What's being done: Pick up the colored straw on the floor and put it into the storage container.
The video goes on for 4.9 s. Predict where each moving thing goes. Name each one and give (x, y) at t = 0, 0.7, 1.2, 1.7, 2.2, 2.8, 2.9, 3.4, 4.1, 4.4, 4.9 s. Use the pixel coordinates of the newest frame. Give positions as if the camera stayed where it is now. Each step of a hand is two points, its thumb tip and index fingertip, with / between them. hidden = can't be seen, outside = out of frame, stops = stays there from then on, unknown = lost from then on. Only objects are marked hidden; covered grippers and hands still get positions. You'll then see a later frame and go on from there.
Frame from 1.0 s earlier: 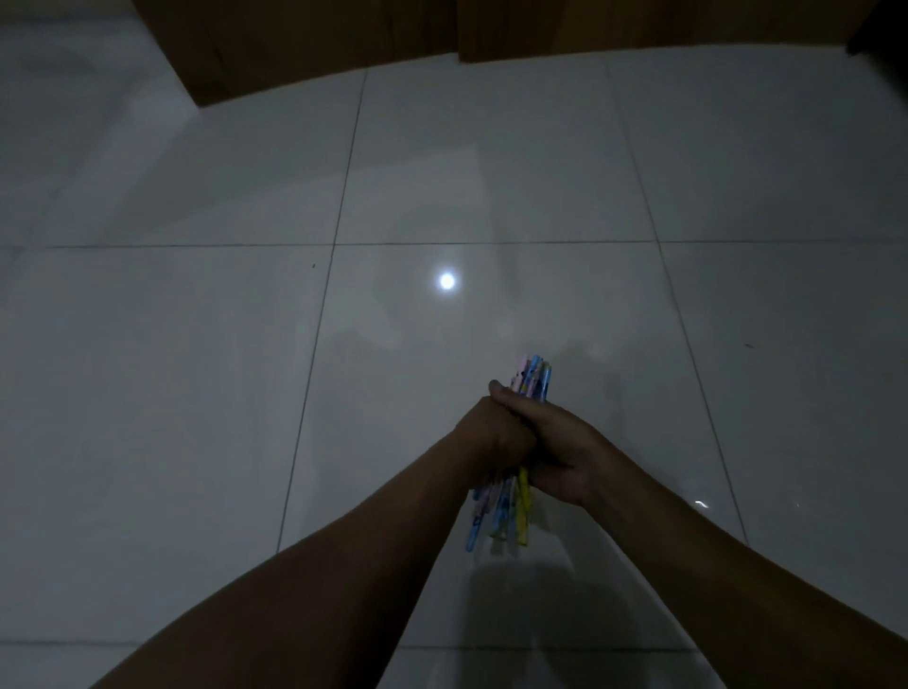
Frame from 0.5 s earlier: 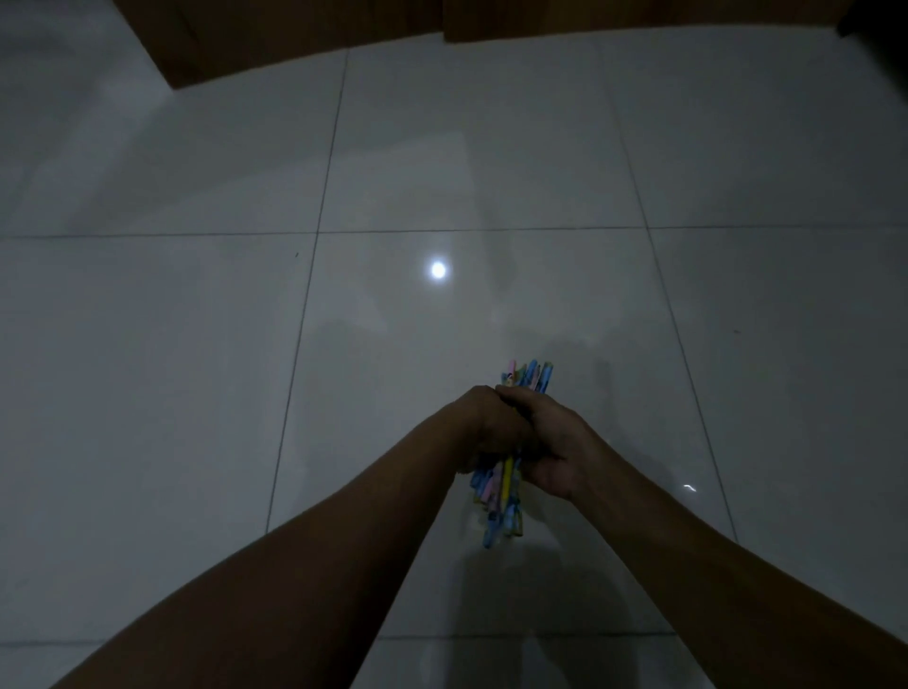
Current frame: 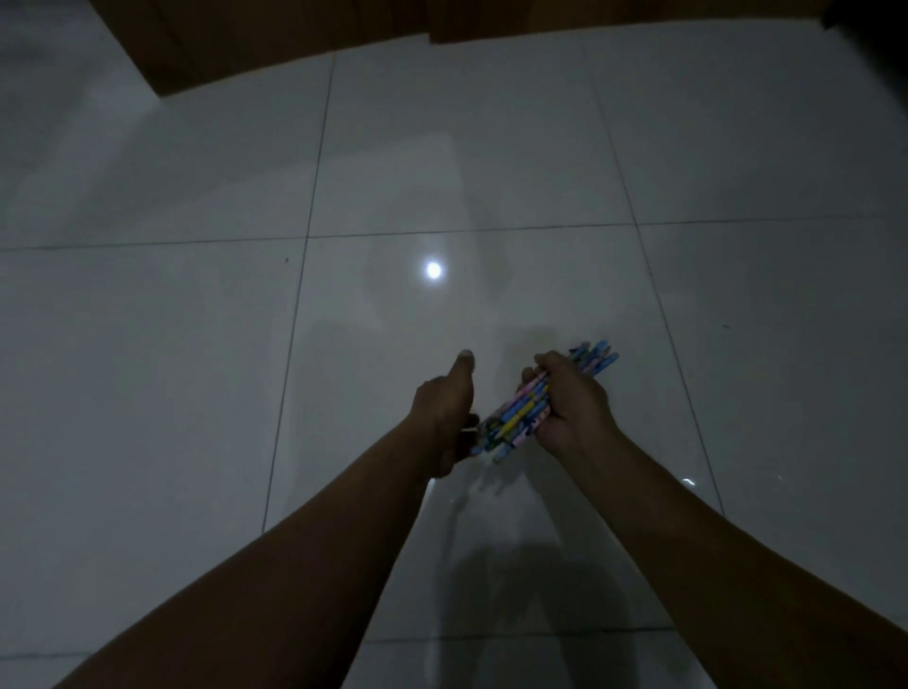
bundle of colored straws: (546, 398) (564, 337) (613, 360) outside hidden hidden hidden hidden hidden hidden hidden
left hand: (472, 349)/(477, 390) (469, 326)/(535, 358) (523, 355)/(560, 386) (822, 362)/outside unknown
right hand: (528, 362)/(534, 363) (533, 312)/(534, 315) (584, 330)/(592, 333) outside unknown

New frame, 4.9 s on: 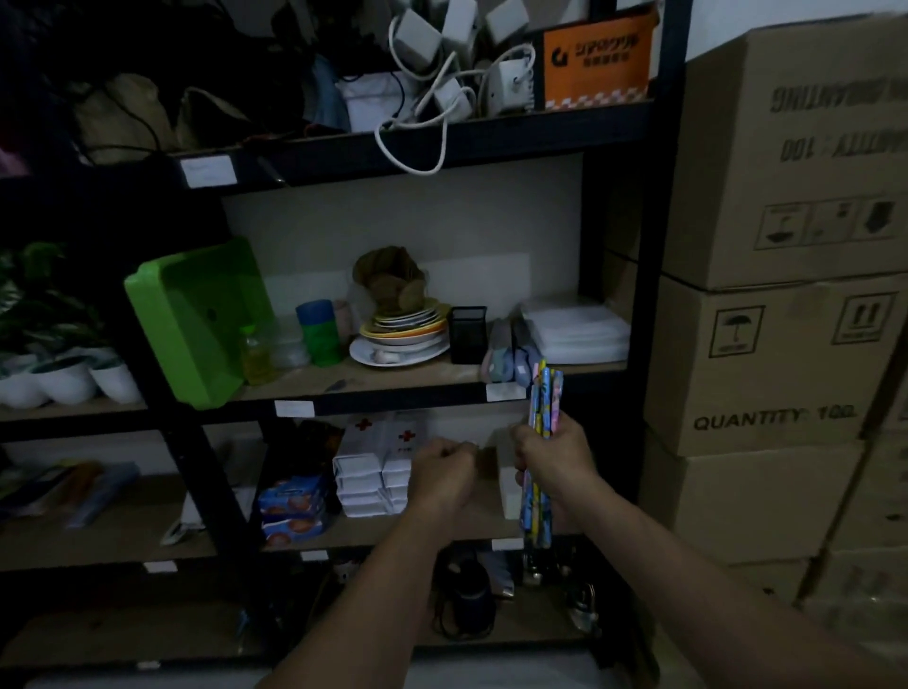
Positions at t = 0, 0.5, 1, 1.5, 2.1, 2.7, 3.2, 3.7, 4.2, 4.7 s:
bundle of colored straws: (541, 452) (525, 364) (535, 354) (505, 327) (490, 295) (468, 312) (460, 330) (451, 319) (459, 312) (469, 314)
black mesh pen holder: (467, 334) (467, 334) (469, 327) (442, 327) (454, 363) (465, 370) (460, 365) (449, 354) (454, 345) (463, 345)
left hand: (471, 443)/(472, 457) (461, 345)/(456, 342) (468, 328)/(464, 323) (456, 309)/(435, 303) (469, 365)/(445, 340) (479, 367)/(456, 335) (475, 362)/(449, 332) (464, 343)/(436, 318) (455, 348)/(447, 320) (461, 345)/(450, 312)
right hand: (513, 427)/(519, 429) (507, 346)/(509, 348) (521, 340)/(523, 340) (492, 313)/(495, 314) (472, 279)/(476, 281) (441, 292)/(448, 299) (461, 264)/(458, 286) (473, 261)/(474, 270) (456, 321)/(454, 320) (467, 339)/(470, 325)

